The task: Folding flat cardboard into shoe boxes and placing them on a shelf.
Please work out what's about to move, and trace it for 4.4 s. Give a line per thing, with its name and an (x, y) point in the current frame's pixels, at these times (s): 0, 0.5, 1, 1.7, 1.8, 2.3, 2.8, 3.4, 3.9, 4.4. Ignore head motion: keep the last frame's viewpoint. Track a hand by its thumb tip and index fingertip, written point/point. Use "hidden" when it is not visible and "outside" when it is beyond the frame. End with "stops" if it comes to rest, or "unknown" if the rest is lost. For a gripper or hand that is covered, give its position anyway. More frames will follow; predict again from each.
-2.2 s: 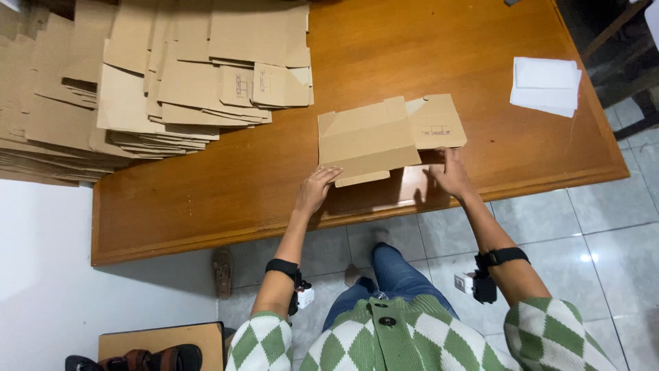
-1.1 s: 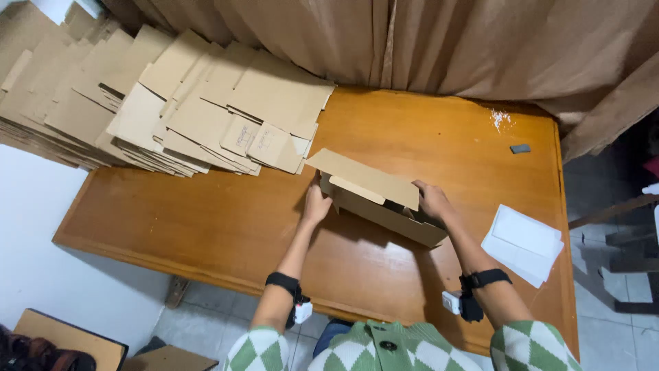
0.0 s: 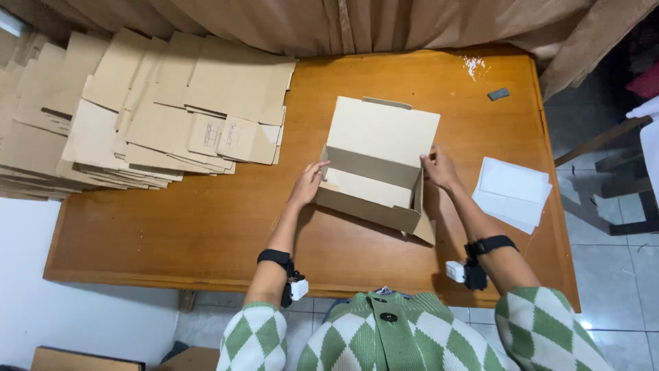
brown cardboard shoe box: (373, 177) (369, 189) (374, 205) (384, 202) (385, 209) (376, 199) (379, 195) (368, 188) (371, 183) (378, 183)
left hand: (318, 174)/(326, 158) (307, 190)/(318, 184) (311, 173)/(321, 172) (321, 175)/(330, 176) (320, 176)/(330, 176) (314, 172)/(328, 174) (320, 190)/(321, 171) (313, 186)/(314, 182) (312, 176)/(313, 164) (346, 182)/(329, 162)
right hand: (423, 154)/(429, 150) (426, 205)/(417, 200) (433, 180)/(428, 180) (429, 183)/(421, 189) (428, 185)/(421, 190) (430, 167)/(425, 176) (443, 169)/(434, 173) (407, 174)/(406, 159) (400, 154)/(393, 147) (380, 189)/(380, 179)

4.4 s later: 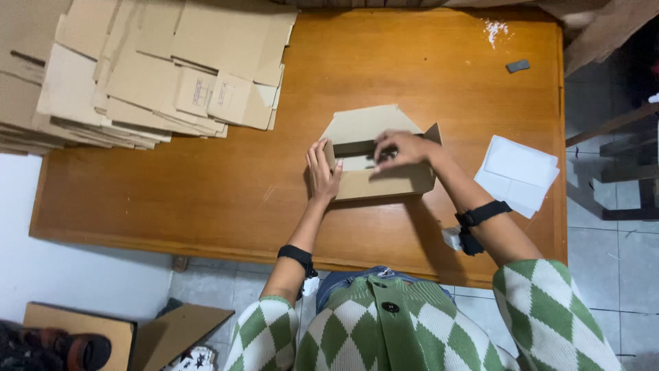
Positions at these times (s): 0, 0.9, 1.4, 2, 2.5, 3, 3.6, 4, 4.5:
left hand: (341, 160)/(323, 140) (345, 162)/(333, 147) (342, 155)/(331, 146) (344, 156)/(336, 153) (360, 173)/(351, 165) (358, 171)/(347, 165) (358, 171)/(348, 164) (358, 172)/(347, 165) (355, 170)/(344, 160)
right hand: (378, 167)/(377, 156) (380, 181)/(379, 169) (365, 181)/(376, 177) (364, 176)/(370, 169) (421, 131)/(425, 117) (399, 164)/(392, 150) (398, 164)/(395, 158) (404, 154)/(397, 153) (389, 134)/(385, 129)

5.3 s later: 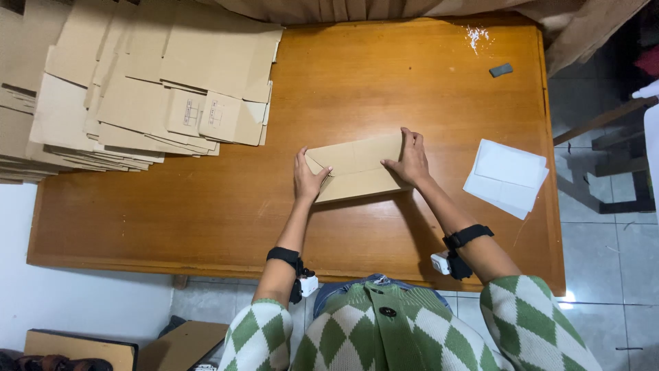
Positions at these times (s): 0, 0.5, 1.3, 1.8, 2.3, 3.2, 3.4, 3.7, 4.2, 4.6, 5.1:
brown cardboard shoe box: (358, 168) (359, 167) (356, 149) (353, 145) (359, 145) (352, 179) (351, 177) (351, 169) (361, 162) (360, 156) (337, 160)
left hand: (330, 169)/(305, 148) (315, 158)/(296, 147) (305, 164)/(294, 149) (313, 191)/(308, 176) (319, 188)/(312, 184) (282, 153)/(291, 153) (277, 149)/(291, 144) (273, 153)/(287, 138) (336, 183)/(314, 166) (337, 184)/(321, 173) (312, 176)/(291, 166)
right hand: (383, 163)/(405, 129) (401, 143)/(416, 125) (403, 152)/(407, 129) (409, 169)/(408, 165) (407, 166)/(415, 170) (409, 119)/(408, 114) (403, 119)/(403, 108) (399, 128)/(400, 108) (387, 180)/(404, 149) (388, 179)/(395, 164) (381, 201)/(374, 184)

